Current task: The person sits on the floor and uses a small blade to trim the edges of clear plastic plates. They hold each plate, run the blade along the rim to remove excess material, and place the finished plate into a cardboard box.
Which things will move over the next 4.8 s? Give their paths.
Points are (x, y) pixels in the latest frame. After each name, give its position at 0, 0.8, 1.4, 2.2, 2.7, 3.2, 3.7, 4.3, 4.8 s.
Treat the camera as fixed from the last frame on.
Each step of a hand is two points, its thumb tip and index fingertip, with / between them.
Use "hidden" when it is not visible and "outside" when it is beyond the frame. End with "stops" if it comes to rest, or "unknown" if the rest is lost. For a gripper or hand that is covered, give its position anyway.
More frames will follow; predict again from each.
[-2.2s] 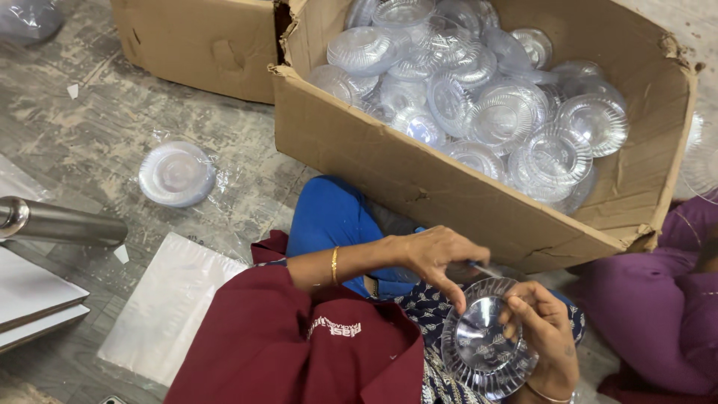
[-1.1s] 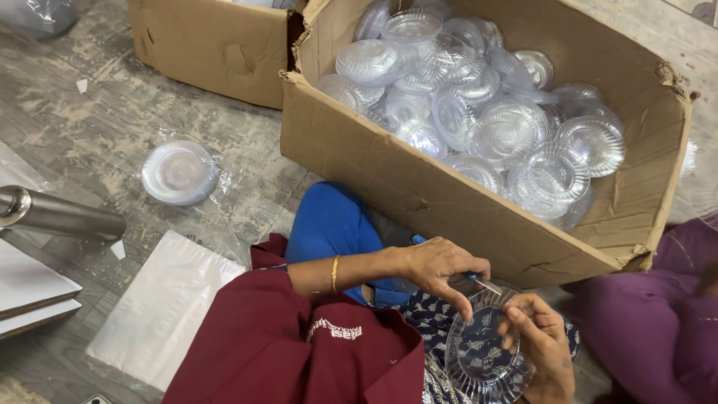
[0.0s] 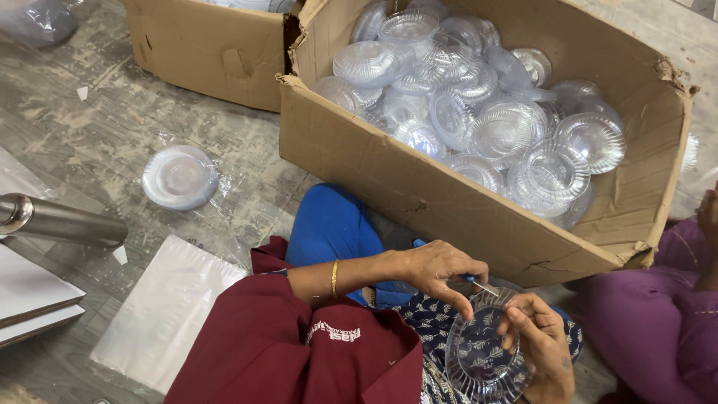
clear ribbed plastic plate: (491, 341) (486, 350) (506, 335) (522, 313) (510, 347) (514, 368) (508, 368) (500, 341) (501, 322)
small blue-handled blade: (467, 277) (467, 282) (458, 274) (462, 266) (496, 267) (517, 296) (484, 304) (468, 277) (455, 268)
left hand: (464, 321)/(471, 291) (459, 326)/(457, 289) (473, 307)/(483, 269) (485, 270)/(501, 251) (500, 264)/(504, 275) (508, 342)/(523, 301) (483, 346)/(485, 302) (483, 286)/(507, 275) (471, 276)/(495, 251)
right hand: (516, 311)/(507, 307) (509, 314)/(502, 311) (554, 326)/(549, 323) (566, 336)/(580, 323) (564, 345)/(564, 323) (563, 354)/(559, 331) (558, 355)/(555, 336) (542, 342)/(553, 320) (549, 341)/(566, 315)

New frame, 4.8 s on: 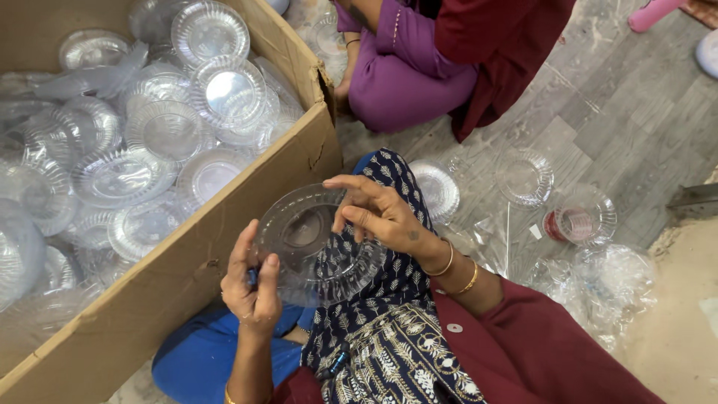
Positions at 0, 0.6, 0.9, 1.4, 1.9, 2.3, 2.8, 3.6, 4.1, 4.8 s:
clear ribbed plastic plate: (320, 246) (306, 246) (305, 248) (349, 279) (361, 304) (358, 300) (377, 278) stops
small blue-handled blade: (252, 275) (230, 294) (228, 296) (274, 297) (282, 316) (283, 313) (300, 264) (309, 250) (313, 250) (311, 259)
left hand: (270, 256)/(248, 225) (249, 261)/(232, 266) (247, 262)/(232, 261) (299, 273)/(290, 267) (309, 294)/(297, 304) (309, 293)/(297, 294) (343, 305)/(307, 256) (340, 301)/(318, 236) (332, 300)/(330, 243) (341, 304)/(319, 256)
right hand: (347, 209)/(330, 181) (337, 208)/(321, 183) (334, 213)/(318, 184) (333, 241)/(331, 241) (335, 264)/(334, 268) (335, 260)/(334, 265) (356, 234)/(353, 241) (355, 233)/(356, 243) (353, 239)/(356, 249) (354, 241)/(358, 250)

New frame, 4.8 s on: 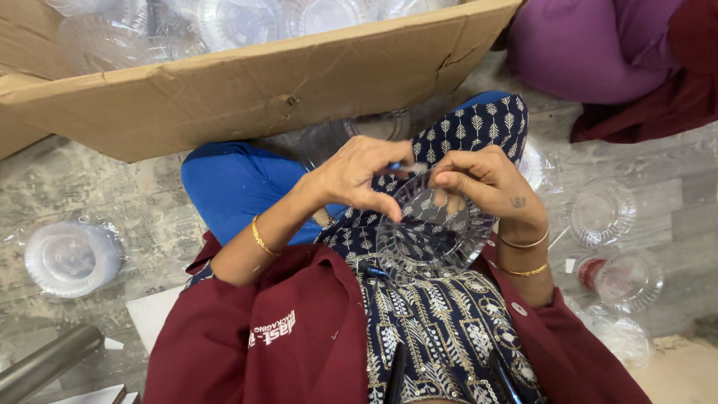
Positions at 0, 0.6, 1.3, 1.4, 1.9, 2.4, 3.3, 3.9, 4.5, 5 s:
clear ribbed plastic plate: (434, 224) (425, 155) (428, 143) (428, 127) (449, 120) (453, 116) (454, 120) (583, 105) (625, 119) (625, 119)
small blue-handled blade: (395, 166) (338, 139) (342, 145) (335, 143) (335, 139) (362, 112) (383, 121) (325, 147) (310, 152) (291, 138)
left hand: (399, 224)/(402, 168) (368, 129)/(369, 109) (368, 133)/(366, 101) (362, 128)/(351, 106) (363, 130)/(348, 107) (410, 158)/(381, 93) (427, 187)/(386, 115) (347, 141)/(338, 147) (332, 139)/(324, 153) (310, 125)/(306, 139)
right hand: (440, 176)/(435, 186) (472, 142)/(474, 105) (483, 130)/(486, 89) (481, 130)/(490, 85) (475, 135)/(506, 80) (492, 124)/(512, 72) (492, 120)/(502, 76) (575, 128)/(577, 117) (557, 157)/(577, 160) (433, 125)/(442, 107)

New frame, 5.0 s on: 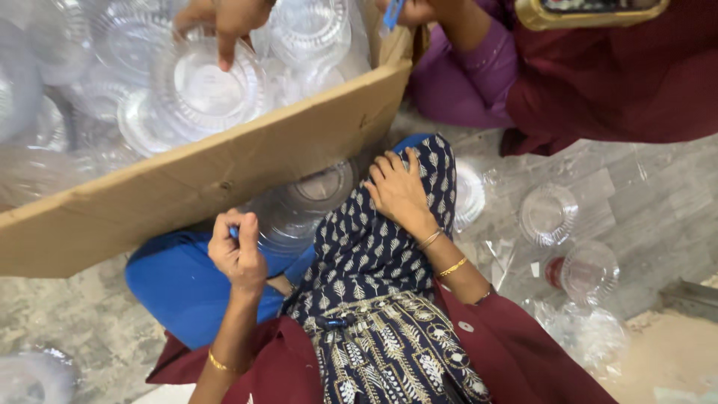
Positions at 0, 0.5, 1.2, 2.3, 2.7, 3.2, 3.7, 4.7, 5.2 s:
clear ribbed plastic plate: (321, 185) (321, 185) (325, 182) (245, 285) (322, 264) (315, 267) (305, 366) (312, 379) (339, 361)
small blue-handled blade: (234, 231) (168, 246) (208, 220) (230, 216) (275, 205) (280, 222) (297, 237) (298, 249) (315, 248)
left hand: (250, 215)/(250, 228) (177, 223)/(184, 236) (222, 208)/(227, 218) (263, 206)/(247, 170) (310, 177)/(300, 151) (312, 190)/(294, 160) (323, 217)/(321, 177) (328, 224)/(327, 198) (339, 234)/(343, 206)
right hand: (367, 182)/(372, 165) (333, 220)/(334, 209) (330, 185)/(325, 180) (346, 235)/(357, 199) (416, 148)/(404, 118) (425, 140)/(417, 107) (398, 185)/(382, 146) (398, 197)/(379, 169) (395, 205)/(372, 187)

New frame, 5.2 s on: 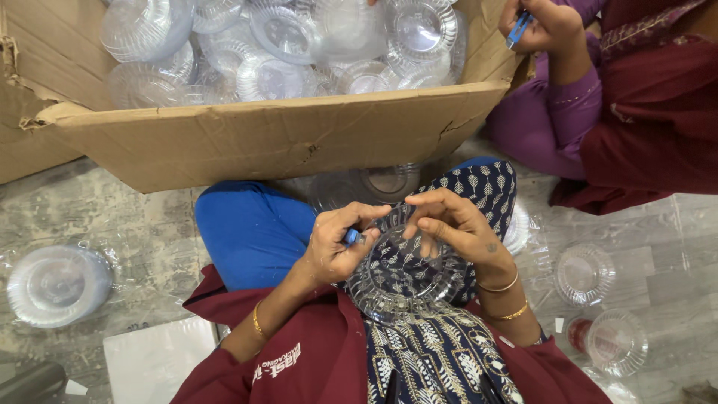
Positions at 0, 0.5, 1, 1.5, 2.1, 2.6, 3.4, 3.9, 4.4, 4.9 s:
clear ribbed plastic plate: (406, 263) (424, 254) (444, 257) (440, 265) (435, 277) (432, 286) (430, 289) (446, 281) (448, 285) (443, 292)
small blue-handled blade: (351, 236) (353, 205) (393, 189) (402, 188) (401, 205) (391, 218) (382, 227) (400, 213) (405, 218) (397, 233)
left hand: (373, 231)/(384, 208) (362, 212)/(372, 182) (389, 194)/(393, 185) (405, 239)/(411, 189) (397, 256)/(400, 209) (391, 269)/(382, 220) (387, 269)/(369, 230) (390, 291)/(402, 213) (389, 297)/(405, 219) (391, 302)/(384, 235)
right hand: (424, 222)/(410, 201) (448, 209)/(433, 190) (469, 197)/(450, 202) (458, 199)/(441, 212) (450, 212)/(435, 224) (445, 221)/(431, 234) (442, 223)/(428, 236) (466, 216)/(449, 226) (465, 217)/(448, 229) (459, 226)/(444, 238)

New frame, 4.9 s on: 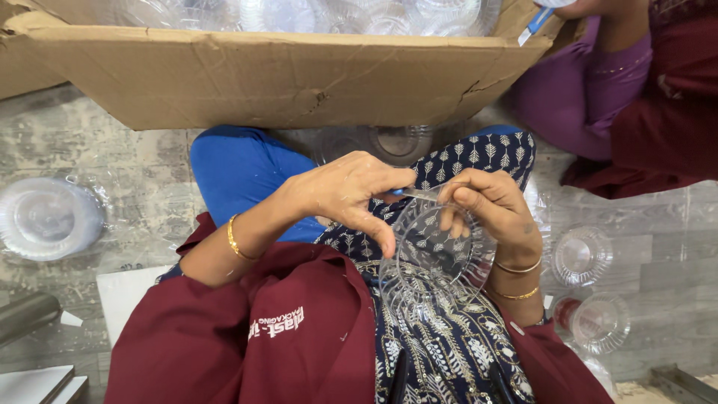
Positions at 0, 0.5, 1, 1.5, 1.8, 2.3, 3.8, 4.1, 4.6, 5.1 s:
clear ribbed plastic plate: (438, 252) (448, 245) (455, 244) (455, 245) (453, 252) (451, 251) (459, 246) (460, 243) (454, 251) (456, 239)
small blue-handled blade: (399, 191) (406, 174) (403, 203) (419, 180) (417, 187) (401, 204) (404, 221) (416, 182) (403, 206) (413, 178)
left hand: (386, 257)/(386, 191) (397, 243)/(401, 175) (413, 245)/(402, 200) (412, 245)/(419, 183) (412, 252)/(409, 191) (409, 250)/(391, 205) (417, 258)/(399, 216) (414, 251)/(411, 186) (410, 258)/(393, 208) (412, 254)/(415, 178)
right hand: (461, 190)/(445, 200) (480, 182)/(461, 190) (490, 186)/(471, 191) (488, 185)/(469, 191) (485, 190)/(468, 195) (485, 186)/(467, 193) (499, 188)/(479, 193) (498, 184)/(478, 190) (491, 189)/(471, 196) (500, 181)/(479, 185)

